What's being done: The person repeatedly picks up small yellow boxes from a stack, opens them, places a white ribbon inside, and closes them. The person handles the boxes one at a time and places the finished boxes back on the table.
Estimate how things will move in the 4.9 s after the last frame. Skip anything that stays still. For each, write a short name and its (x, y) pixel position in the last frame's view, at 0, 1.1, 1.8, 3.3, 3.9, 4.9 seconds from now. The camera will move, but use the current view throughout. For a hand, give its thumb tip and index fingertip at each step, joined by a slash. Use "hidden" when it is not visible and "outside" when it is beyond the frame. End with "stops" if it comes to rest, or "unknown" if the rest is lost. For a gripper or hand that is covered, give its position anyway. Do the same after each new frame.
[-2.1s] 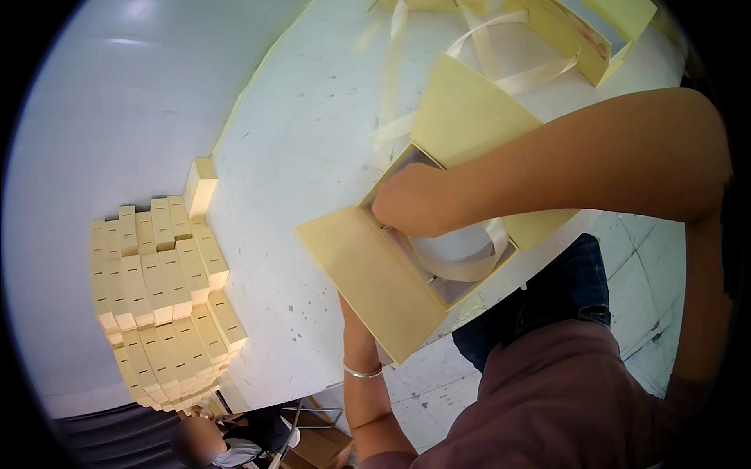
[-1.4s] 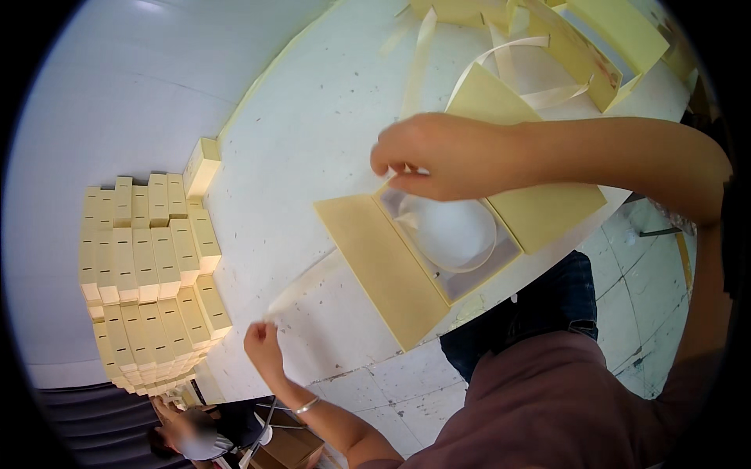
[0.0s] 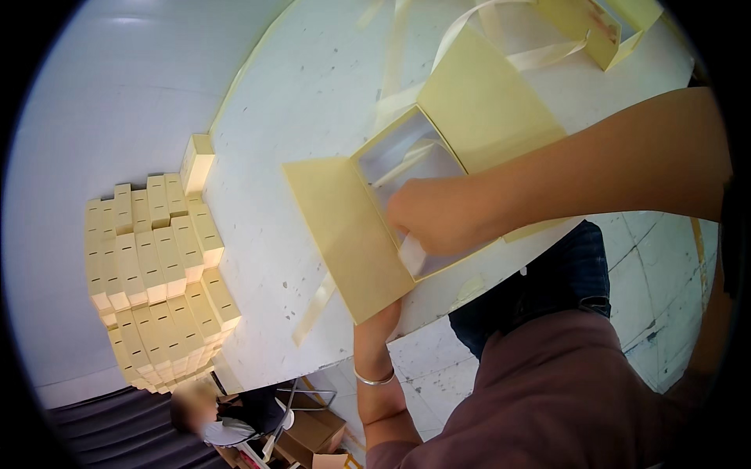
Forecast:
yellow gift box: (422, 193) (423, 193) (420, 194) outside stops
white satin ribbon: (405, 168) (409, 161) (405, 161) (413, 81) stops
left hand: (399, 269)/(393, 254) (403, 268)/(398, 255) (399, 261)/(390, 251) (399, 330)/(400, 336) (460, 268)/(461, 267) (406, 331)/(405, 335)
right hand: (432, 236)/(429, 240) (446, 237)/(448, 236) (430, 243)/(424, 249) (524, 196)/(509, 185) (380, 191)/(354, 178) (418, 215)/(404, 207)

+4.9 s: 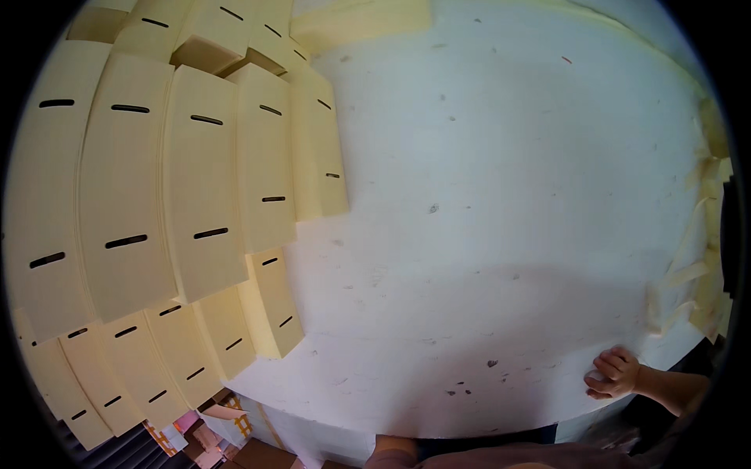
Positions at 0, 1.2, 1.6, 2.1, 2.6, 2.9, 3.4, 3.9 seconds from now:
yellow gift box: (96, 378) (96, 378) (96, 378) (96, 378) (96, 378) (61, 292) (383, 362) (492, 373)
left hand: (413, 384)/(405, 382) (270, 366)/(250, 351) (304, 357)/(289, 339) (286, 348)/(262, 328) (95, 351)/(64, 352) (76, 350)/(59, 342) (323, 454)/(291, 410) (446, 389)/(451, 347)
right hand: (589, 392)/(588, 382) (418, 369)/(421, 336) (403, 372)/(416, 337) (411, 352)/(418, 320) (131, 401)/(79, 316) (86, 368)/(50, 313) (376, 461)/outside (525, 406)/(542, 380)

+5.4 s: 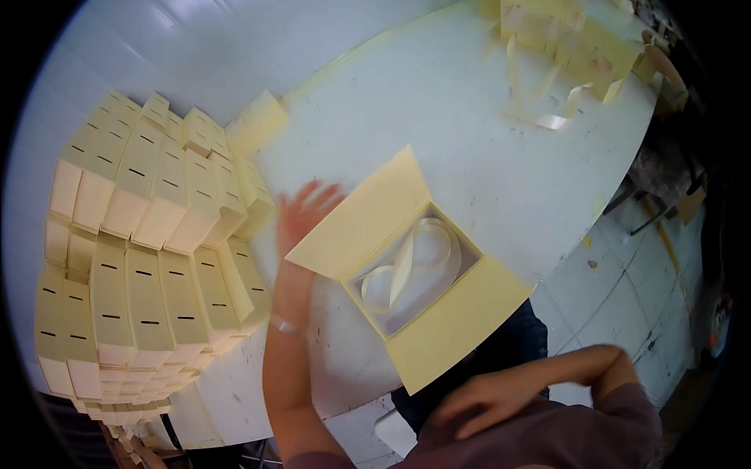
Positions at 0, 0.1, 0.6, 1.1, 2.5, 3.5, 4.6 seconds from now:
yellow gift box: (411, 270) (411, 270) (386, 264) (400, 267) (400, 267) (415, 271) (409, 269)
white satin ribbon: (407, 260) (407, 260) (388, 270) (352, 131) (326, 250) (443, 324) (462, 314)
left hand: (275, 203)/(311, 192) (232, 276)/(254, 261) (364, 343)/(368, 313) (353, 217)/(356, 186) (330, 258)/(337, 273) (352, 275)/(321, 232) (348, 294)/(327, 253)
right hand: (469, 425)/(443, 418) (518, 397)/(495, 396) (410, 262)/(416, 257) (412, 81)/(398, 106) (385, 249)/(298, 205) (409, 243)/(406, 245) (396, 259)/(391, 260)

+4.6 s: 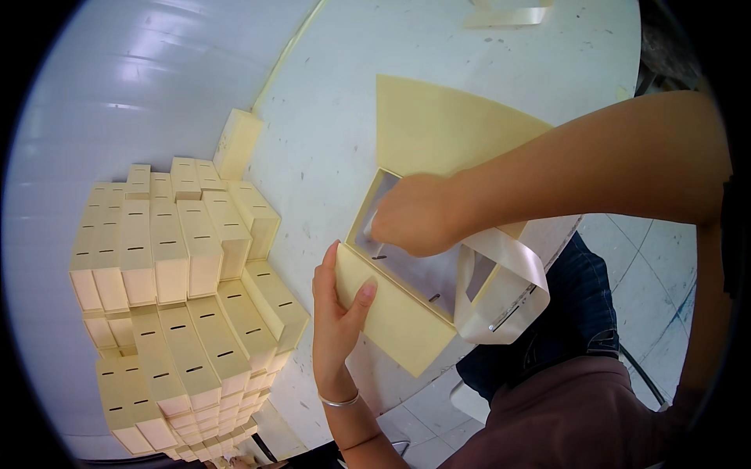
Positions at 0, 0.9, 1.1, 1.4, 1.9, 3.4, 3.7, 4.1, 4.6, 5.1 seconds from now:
yellow gift box: (428, 240) (423, 243) (424, 243) (430, 240) (428, 232) (412, 233) (416, 236) stops
white satin ribbon: (505, 276) (500, 273) (502, 276) (508, 275) (507, 273) (409, 237) (399, 236) (407, 228) stops
left hand: (371, 282)/(340, 244) (368, 284)/(337, 246) (368, 285)/(337, 246) (319, 282)/(297, 263) (391, 275)/(383, 260) (394, 344)/(404, 338) (385, 342)/(392, 327) (383, 344)/(387, 325) (386, 344)/(392, 328) (385, 355)/(386, 326)
right hand: (412, 232)/(409, 233) (394, 246)/(402, 242) (393, 252)/(401, 246) (396, 251)/(409, 249) (407, 245)/(397, 248) (474, 242)/(479, 240) (466, 262)/(458, 263) (467, 260)/(466, 261) (467, 265)/(465, 266) (459, 271)/(455, 269)

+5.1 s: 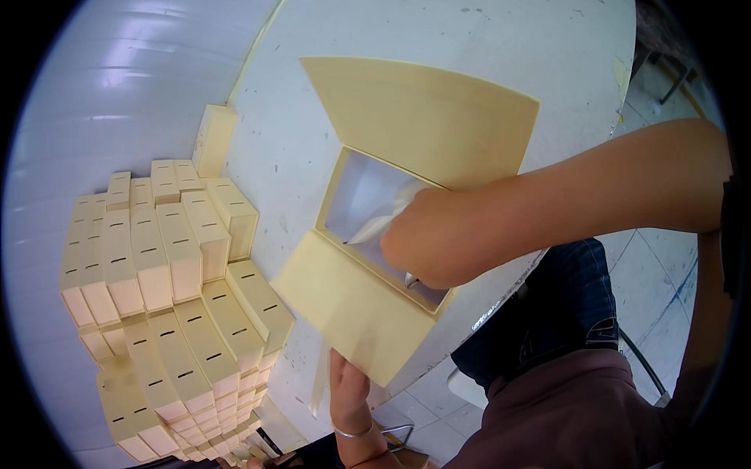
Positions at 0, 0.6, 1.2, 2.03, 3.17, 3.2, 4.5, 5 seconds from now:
yellow gift box: (393, 229) (391, 228) (389, 227) (431, 117) hidden hidden outside outside
white satin ribbon: (378, 223) (380, 211) (380, 339) (372, 274) hidden hidden (332, 99) (332, 99)
yellow gift box: (116, 413) (116, 413) (116, 413) (116, 413) (126, 403) (126, 404) (371, 284) (364, 295)
left hand: (366, 355)/(368, 323) (431, 301)/(411, 279) (338, 391)/(334, 391) (361, 335)/(355, 338) (137, 435)/(141, 433) (136, 435)/(138, 432) (518, 345)/(501, 324) (304, 234)/(282, 214)
right hand: (438, 265)/(435, 262) (444, 260)/(448, 265) (469, 296)/(452, 270) (501, 192)/(515, 158) (177, 381)/(135, 354) (165, 399)/(127, 361) (446, 220)/(403, 179) (473, 349)/(439, 333)

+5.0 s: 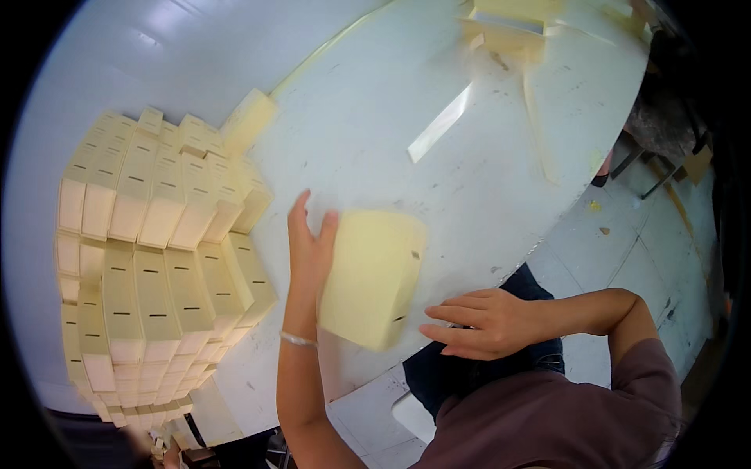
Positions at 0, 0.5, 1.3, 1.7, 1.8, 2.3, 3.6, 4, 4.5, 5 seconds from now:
yellow gift box: (372, 278) (368, 277) (341, 228) (367, 224) (393, 226) (395, 235) (390, 249) (446, 265) (452, 265) (443, 295)
white satin ribbon: hidden hidden hidden hidden hidden hidden (385, 244) (418, 275) (427, 247) (408, 266)
left hand: (334, 217)/(316, 199) (346, 346)/(341, 339) (296, 244)/(293, 257) (343, 252)/(316, 233) (352, 253)/(334, 236) (374, 264)/(350, 232) (433, 355)/(409, 318) (420, 336)/(427, 322) (406, 331)/(411, 315) (391, 325)/(394, 331)
right hand: (456, 335)/(435, 310) (422, 269)/(438, 248) (412, 225)/(388, 198) (385, 178)/(394, 169) (395, 177)/(414, 177) (454, 210)/(437, 189) (488, 361)/(469, 370) (436, 257)/(434, 245) (428, 249)/(422, 250) (451, 286)/(449, 283)

